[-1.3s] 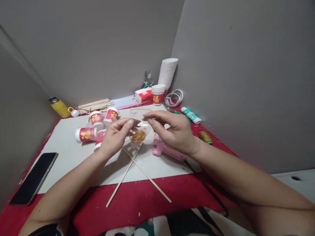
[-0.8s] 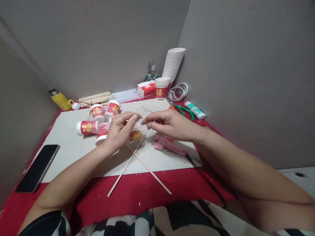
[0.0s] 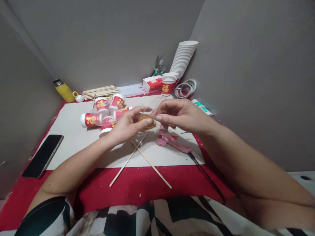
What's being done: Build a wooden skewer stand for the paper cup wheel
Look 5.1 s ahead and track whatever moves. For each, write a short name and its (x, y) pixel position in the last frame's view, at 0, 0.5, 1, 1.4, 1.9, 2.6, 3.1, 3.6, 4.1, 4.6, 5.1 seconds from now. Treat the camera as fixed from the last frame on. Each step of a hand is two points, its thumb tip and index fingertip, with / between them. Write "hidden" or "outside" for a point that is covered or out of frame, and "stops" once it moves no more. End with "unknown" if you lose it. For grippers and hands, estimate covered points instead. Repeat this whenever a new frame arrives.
clear bag of rubber bands: (147, 121) (146, 116) (147, 114) (146, 115) (146, 114) (155, 105) (157, 106) stops
yellow rubber band: hidden hidden (160, 93) (168, 96) hidden hidden hidden hidden hidden hidden hidden
left hand: (154, 121)/(153, 112) (152, 123)/(151, 107) (148, 119)/(149, 106) (147, 119)/(148, 107) (147, 118)/(148, 108) (141, 113)/(142, 101) (94, 95)/(94, 88) (75, 116)/(75, 116) (79, 126)/(76, 125) (96, 134)/(97, 132) (103, 128)/(104, 124)
right hand: (154, 118)/(156, 120) (158, 123)/(148, 120) (163, 100)/(157, 108) (171, 92)/(175, 90) (155, 108)/(150, 99) (156, 97)/(161, 100) (150, 118)/(150, 121) (130, 118)/(132, 119) (128, 118)/(135, 122) (127, 112)/(133, 117) (126, 116)/(133, 121)

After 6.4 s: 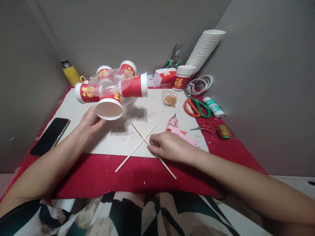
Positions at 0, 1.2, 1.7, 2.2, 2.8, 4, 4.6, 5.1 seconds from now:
red paper cup wheel: (112, 88) (112, 84) (107, 66) (99, 41) (96, 59) (81, 54) (90, 47) (102, 57)
crossed pair of wooden skewers: (144, 139) (139, 129) (137, 124) (134, 118) (132, 127) stops
wooden skewer tripod: (101, 87) (101, 87) (101, 87) (101, 87) (101, 87) (108, 93) (112, 88) (108, 86)
left hand: (106, 104)/(104, 94) (102, 97)/(99, 88) unknown
right hand: (152, 146)/(157, 150) (146, 138)/(148, 140) (139, 131)/(140, 130) (142, 129)/(143, 129) (141, 132)/(140, 133) (130, 100)/(129, 101) (125, 105)/(128, 103) (122, 107)/(122, 106)

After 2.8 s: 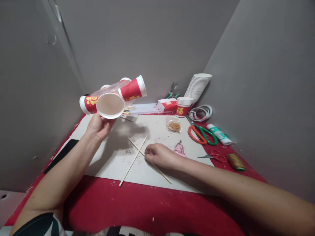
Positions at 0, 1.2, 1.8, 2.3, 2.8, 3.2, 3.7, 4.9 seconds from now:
red paper cup wheel: (113, 96) (101, 92) (109, 89) (118, 98) (99, 78) (100, 90) hidden (101, 92)
wooden skewer tripod: (125, 118) (117, 118) (121, 116) (119, 114) stops
left hand: (107, 106)/(106, 99) (101, 104)/(100, 103) (108, 103)/(107, 98) (115, 110)/(112, 106) (86, 96)/(83, 85) (90, 103)/(88, 94) unknown
right hand: (149, 156)/(148, 158) (138, 125)/(137, 125) (134, 130)/(136, 128) (131, 131)/(131, 130) (132, 130)/(131, 129) (132, 129)/(133, 128) (133, 129)/(132, 129) (131, 112)/(131, 116)

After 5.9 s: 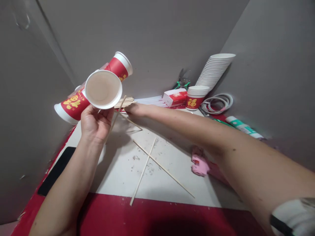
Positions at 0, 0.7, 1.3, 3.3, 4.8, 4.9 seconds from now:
red paper cup wheel: (96, 88) (94, 84) (100, 79) (149, 104) (174, 124) (169, 127)
single wooden skewer: hidden (176, 91) (158, 93) (197, 116) (121, 142) (119, 144)
left hand: (99, 104)/(97, 95) (103, 107)/(99, 104) (111, 108)/(103, 106) (137, 127)/(118, 101) (155, 144)/(149, 120) (154, 144)/(145, 120)

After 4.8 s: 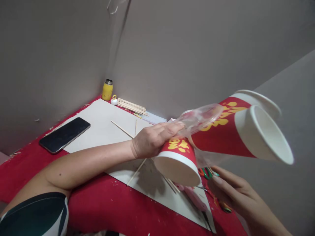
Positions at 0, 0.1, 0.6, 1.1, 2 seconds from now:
red paper cup wheel: (204, 136) (200, 137) (229, 152) (194, 130) (182, 121)
single wooden skewer: (129, 135) (129, 136) (133, 136) (198, 153) (198, 150)
left hand: (177, 145)/(188, 127) (177, 145)/(187, 125) (185, 154)/(210, 138) (175, 135)/(185, 119) (163, 135)/(157, 122)
right hand: (211, 175)/(200, 166) (211, 174)/(198, 164) (212, 178)/(221, 201) (212, 167)/(188, 152) (204, 163)/(186, 158)

